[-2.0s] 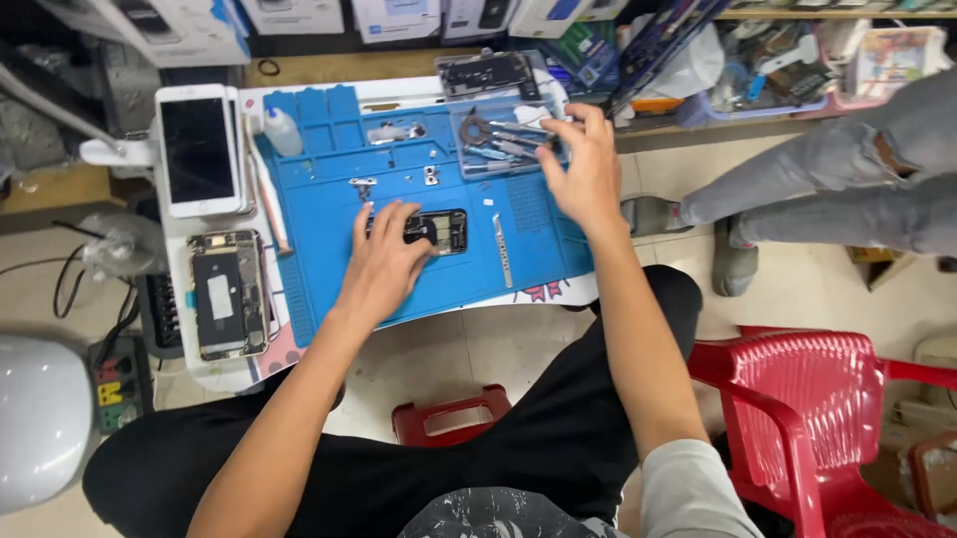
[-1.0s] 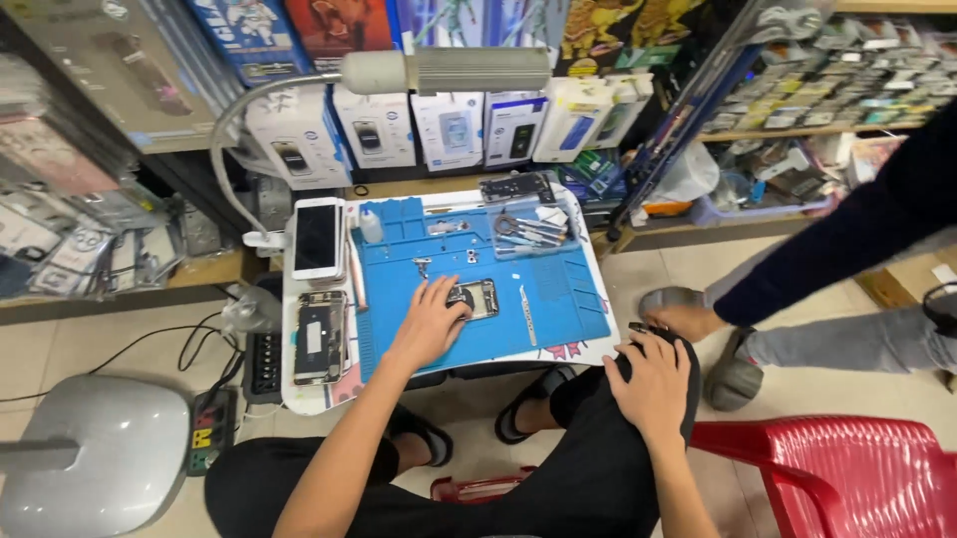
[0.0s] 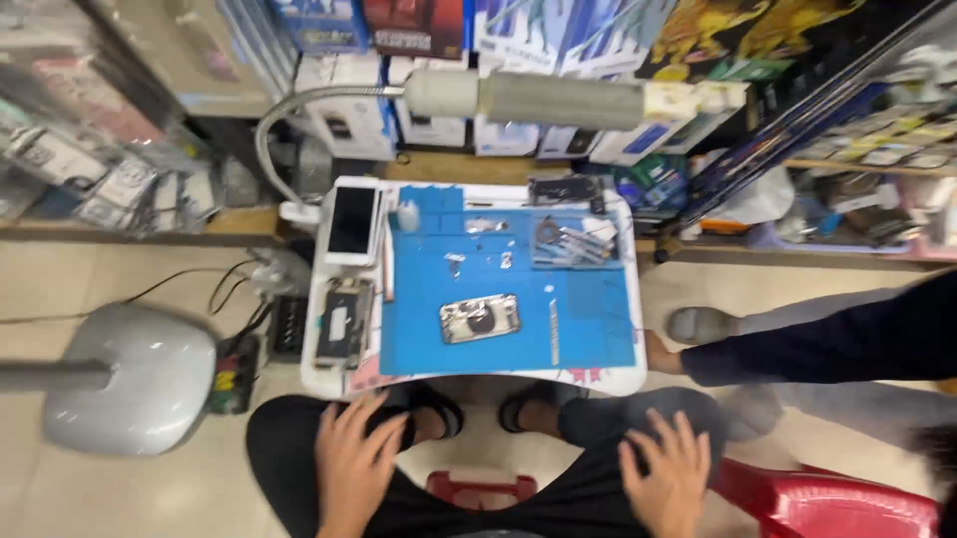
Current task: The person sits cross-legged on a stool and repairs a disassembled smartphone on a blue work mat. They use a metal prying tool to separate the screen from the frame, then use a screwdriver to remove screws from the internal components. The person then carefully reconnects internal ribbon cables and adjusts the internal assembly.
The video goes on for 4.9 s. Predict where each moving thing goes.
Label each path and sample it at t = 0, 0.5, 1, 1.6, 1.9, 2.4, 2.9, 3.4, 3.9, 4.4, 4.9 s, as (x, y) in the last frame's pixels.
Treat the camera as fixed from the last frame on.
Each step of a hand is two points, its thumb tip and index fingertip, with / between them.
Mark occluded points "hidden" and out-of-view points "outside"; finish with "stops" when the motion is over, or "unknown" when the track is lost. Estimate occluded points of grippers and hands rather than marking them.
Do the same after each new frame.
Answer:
left hand: (398, 429)/(405, 418) (348, 494)/(347, 469) (295, 377)/(288, 366) (270, 310)/(290, 328) (268, 327)/(288, 342) (283, 311)/(294, 333) (297, 331)/(301, 344) (306, 348)/(307, 345) (306, 348)/(307, 343) (302, 355)/(306, 351) (299, 347)/(307, 339)
right hand: (626, 445)/(631, 434) (616, 477)/(620, 455) (721, 332)/(686, 364) (695, 299)/(671, 309) (668, 309)/(660, 313) (627, 325)/(614, 327) outside outside outside outside (488, 506)/(478, 512)

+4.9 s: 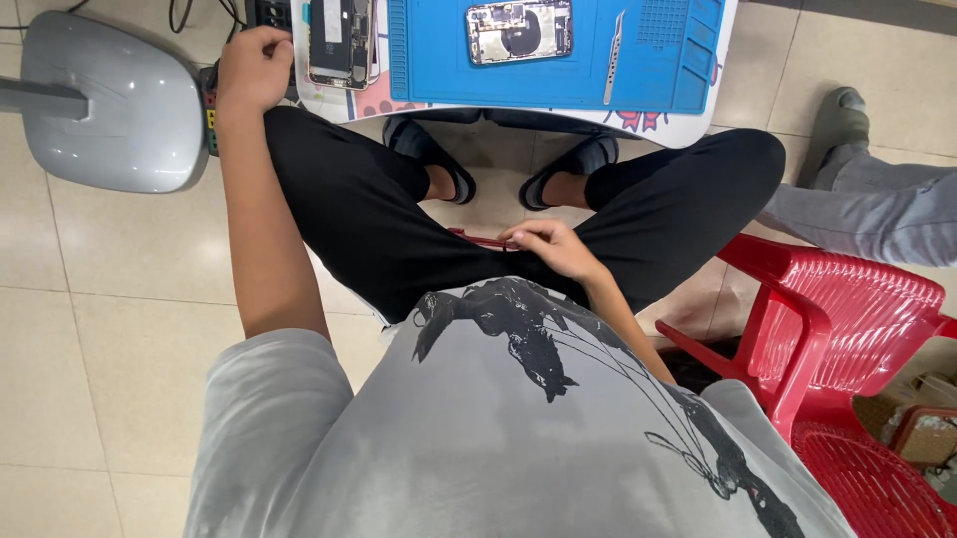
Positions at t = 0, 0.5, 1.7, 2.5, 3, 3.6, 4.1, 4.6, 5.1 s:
open phone frame with black charging coil: (519, 31) (519, 31) (517, 11) (531, 9) (534, 7) (535, 9) (533, 7) (533, 7) outside
perforated metal tweezers: (613, 58) (613, 58) (685, 24) (675, 37) (675, 30) (676, 24) (669, 24) (669, 25) (638, 16)
left hand: (283, 44)/(293, 38) (281, 23)/(282, 6) (491, 56)/outside (492, 50)/outside (492, 50)/outside (493, 51)/outside (502, 45)/outside (501, 43)/outside (535, 15)/outside
right hand: (512, 234)/(500, 240) (664, 53)/(648, 61) (656, 18)/(666, 30) (664, 36)/(660, 25) (664, 24)/(655, 18) (665, 22)/(657, 16) (660, 21)/(653, 16) (657, 22)/(650, 16) (606, 14)/(603, 20)

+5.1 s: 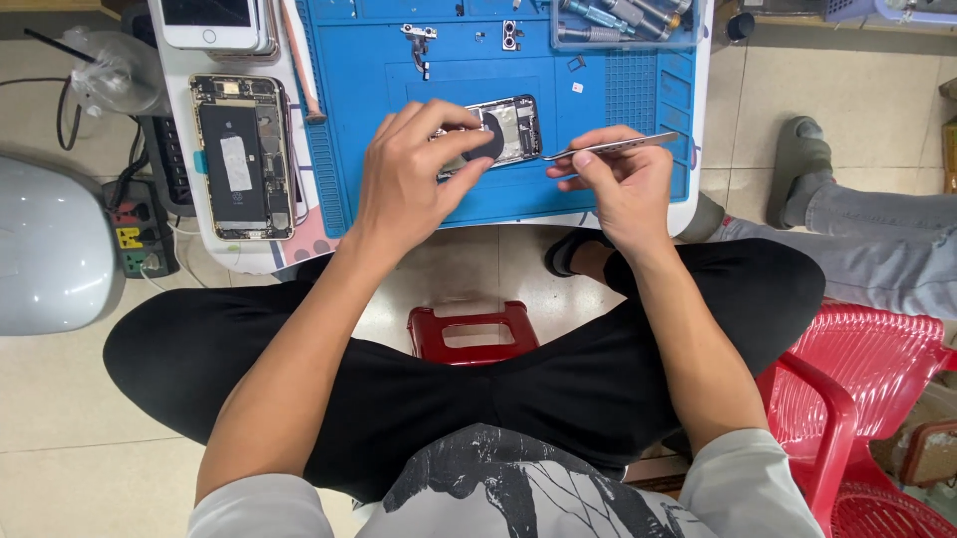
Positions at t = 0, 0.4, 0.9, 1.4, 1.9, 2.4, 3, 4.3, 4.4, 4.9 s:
perforated metal tweezers: (610, 146) (566, 144) (566, 138) (568, 142) (564, 183) (585, 183) (557, 178) (518, 154) (520, 152) (504, 158)
left hand: (489, 158)/(487, 138) (487, 159)/(492, 166) (484, 159)/(490, 164) (487, 166)/(492, 169) (459, 170)/(452, 106) (447, 181)/(450, 98) (449, 174)/(454, 134) (419, 148)/(436, 127) (413, 148)/(434, 132) (403, 149)/(435, 123)
right hand: (573, 149)/(569, 150) (530, 156)/(528, 153) (530, 152)/(528, 149) (528, 157)/(527, 153) (529, 154)/(520, 163) (547, 167)/(543, 169) (519, 176)/(516, 177) (486, 150)/(482, 151) (488, 149)/(486, 148) (472, 152)/(467, 152)

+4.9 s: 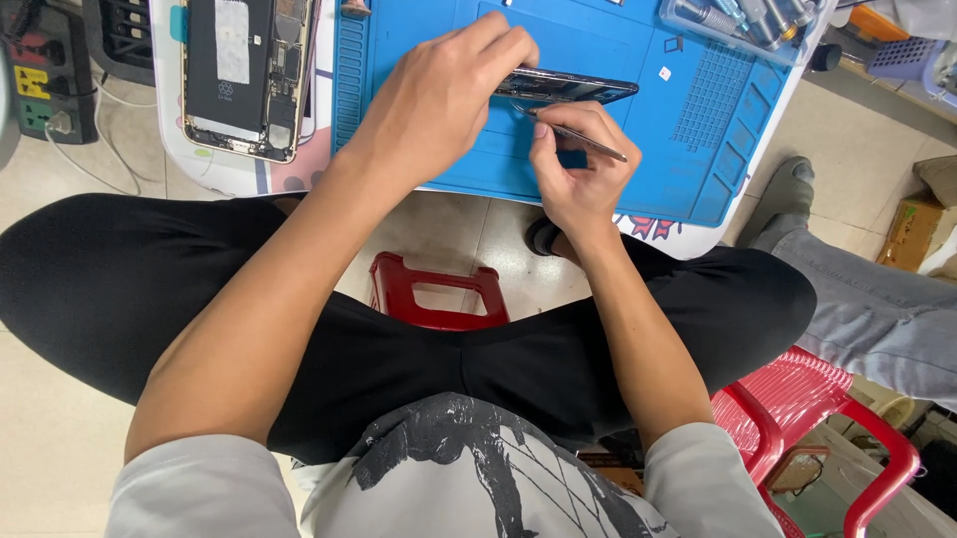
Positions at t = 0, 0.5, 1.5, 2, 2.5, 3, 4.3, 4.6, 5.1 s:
open phone frame with black charging coil: (556, 85) (557, 85) (561, 86) (559, 87) (559, 88) (560, 89) (557, 76) (557, 71) (562, 64)
perforated metal tweezers: (582, 139) (566, 131) (568, 130) (564, 129) (564, 131) (566, 134) (654, 164) stops
left hand: (458, 88)/(515, 69) (474, 81)/(519, 66) (473, 84)/(519, 72) (464, 88)/(517, 72) (468, 83)/(519, 72) (467, 85)/(519, 73) (477, 87)/(520, 53) (485, 84)/(519, 44) (499, 76)/(523, 39)
right hand: (545, 120)/(539, 118) (536, 113)/(530, 108) (535, 113)/(533, 108) (536, 110)/(531, 107) (535, 111)/(529, 106) (536, 114)/(531, 110) (800, 51)/(798, 29) (767, 11)/(775, 1) outside

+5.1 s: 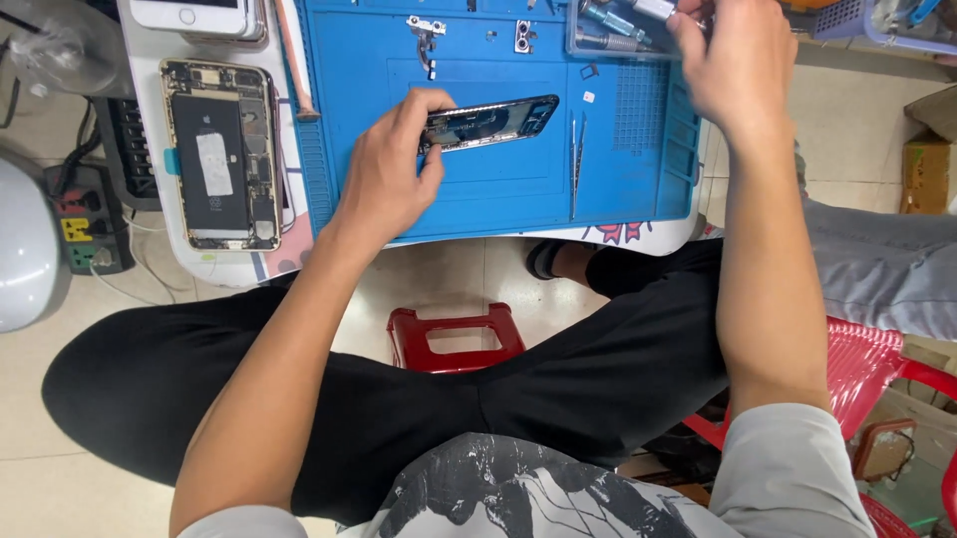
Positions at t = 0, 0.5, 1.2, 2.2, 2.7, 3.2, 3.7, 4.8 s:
open phone frame with black charging coil: (484, 124) (487, 129) (466, 136) (467, 135) (461, 136) stops
silver precision screwdriver: (658, 9) (533, 147) (480, 125) stops
left hand: (438, 145)/(446, 113) (431, 151)/(447, 114) (422, 158)/(444, 123) (437, 157)/(446, 122) stops
right hand: (684, 17)/(691, 17) (538, 124)/(542, 132) (473, 115)/(488, 116) (467, 115)/(484, 118) stops

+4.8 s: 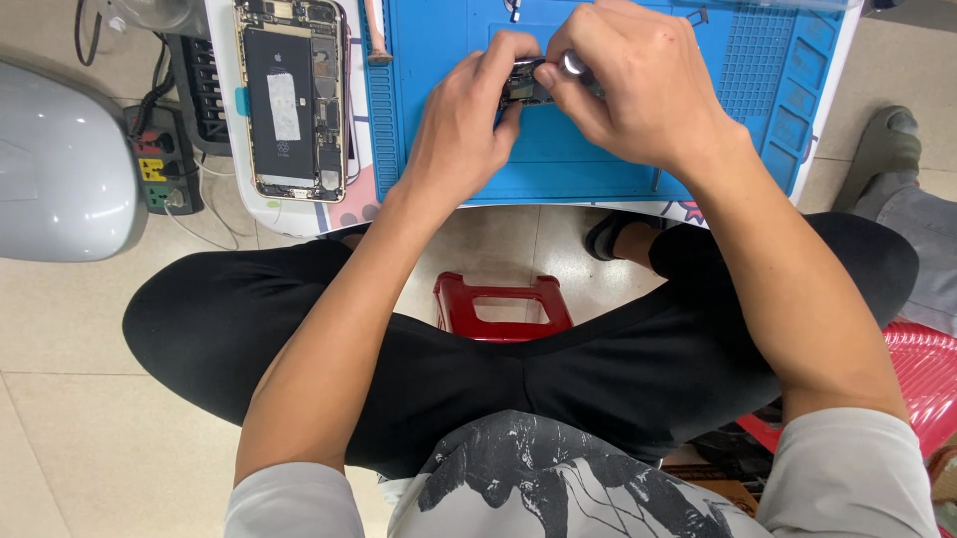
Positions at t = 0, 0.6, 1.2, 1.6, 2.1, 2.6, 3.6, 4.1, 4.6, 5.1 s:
open phone frame with black charging coil: (535, 84) (525, 81) (519, 83) (520, 82) (520, 83) (525, 81) (553, 75) (589, 44) (652, 121) (651, 146)
silver precision screwdriver: (565, 70) hidden hidden hidden hidden hidden (601, 67) (658, 146) (661, 241) (652, 257)
left hand: (513, 109)/(528, 63) (513, 103)/(521, 49) (513, 106)/(520, 63) (511, 104)/(516, 42) (510, 105)/(515, 57) (514, 103)/(512, 65) (508, 89)/(529, 54) (530, 77)/(542, 12) (571, 158)/(592, 75) (556, 171)/(593, 96)
right hand: (552, 62)/(567, 60) (549, 57)/(534, 40) (532, 58)/(534, 27) (556, 44)/(530, 33) (547, 55)/(527, 34) (532, 44)/(538, 29) (571, 61)/(561, 37) (669, 146)/(622, 125) (643, 173)/(627, 183) (630, 190)/(622, 198)

